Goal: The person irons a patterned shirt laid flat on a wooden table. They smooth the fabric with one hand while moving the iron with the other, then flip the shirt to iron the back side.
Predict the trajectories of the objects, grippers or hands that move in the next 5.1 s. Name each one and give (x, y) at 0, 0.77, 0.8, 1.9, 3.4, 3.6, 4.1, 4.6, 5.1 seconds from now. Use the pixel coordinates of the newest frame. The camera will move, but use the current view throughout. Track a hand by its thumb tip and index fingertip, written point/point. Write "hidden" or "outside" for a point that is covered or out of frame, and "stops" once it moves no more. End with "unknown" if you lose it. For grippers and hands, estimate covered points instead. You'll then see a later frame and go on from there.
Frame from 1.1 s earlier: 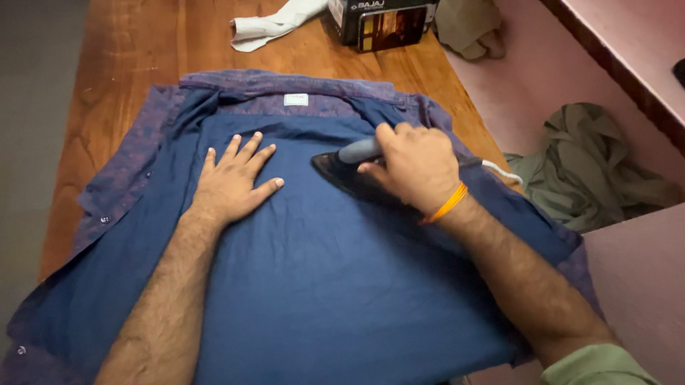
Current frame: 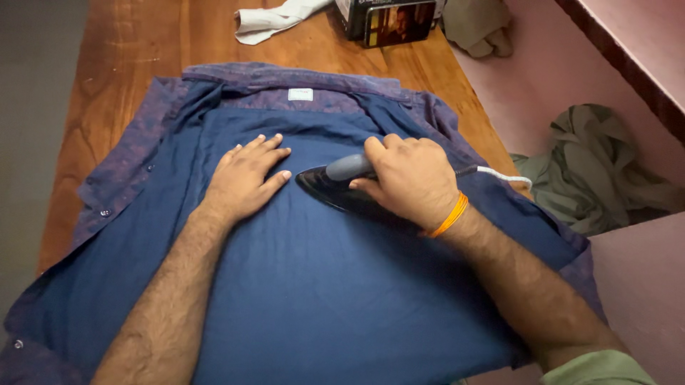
black clothes iron with grey handle: (369, 190) (338, 262) (341, 247) (336, 268) (366, 206) (369, 197) (330, 323) (361, 209) (354, 217)
right hand: (353, 186)/(377, 159) (330, 286)/(348, 247) (334, 266)/(354, 230) (331, 292)/(345, 254) (349, 210)/(373, 180) (355, 196)/(381, 167) (328, 369)/(336, 318) (344, 216)/(369, 187) (342, 238)/(364, 199)

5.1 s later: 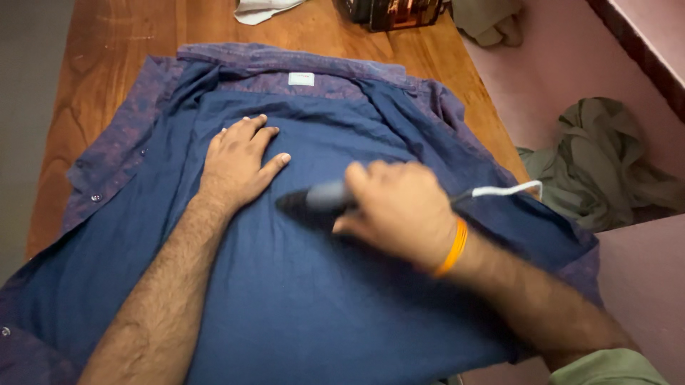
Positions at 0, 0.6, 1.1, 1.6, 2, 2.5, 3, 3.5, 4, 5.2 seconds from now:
black clothes iron with grey handle: (351, 210) (335, 244) (392, 152) (333, 265) (328, 295) (369, 183) (365, 190) (326, 305) (357, 192) (326, 271)
left hand: (287, 161)/(273, 130) (286, 158)/(274, 130) (285, 160)/(273, 129) (282, 156)/(273, 127) (285, 161)/(275, 129) (285, 159)/(275, 127) (285, 158)/(275, 126) (277, 149)/(273, 123) (239, 145)/(260, 135) (246, 147)/(261, 142)
right hand: (339, 231)/(362, 191) (324, 266)/(343, 228) (375, 145)/(409, 121) (328, 283)/(347, 257) (325, 325)/(338, 288) (351, 181)/(380, 153) (346, 192)/(373, 164) (316, 346)/(328, 303) (336, 192)/(364, 166) (314, 299)/(332, 262)

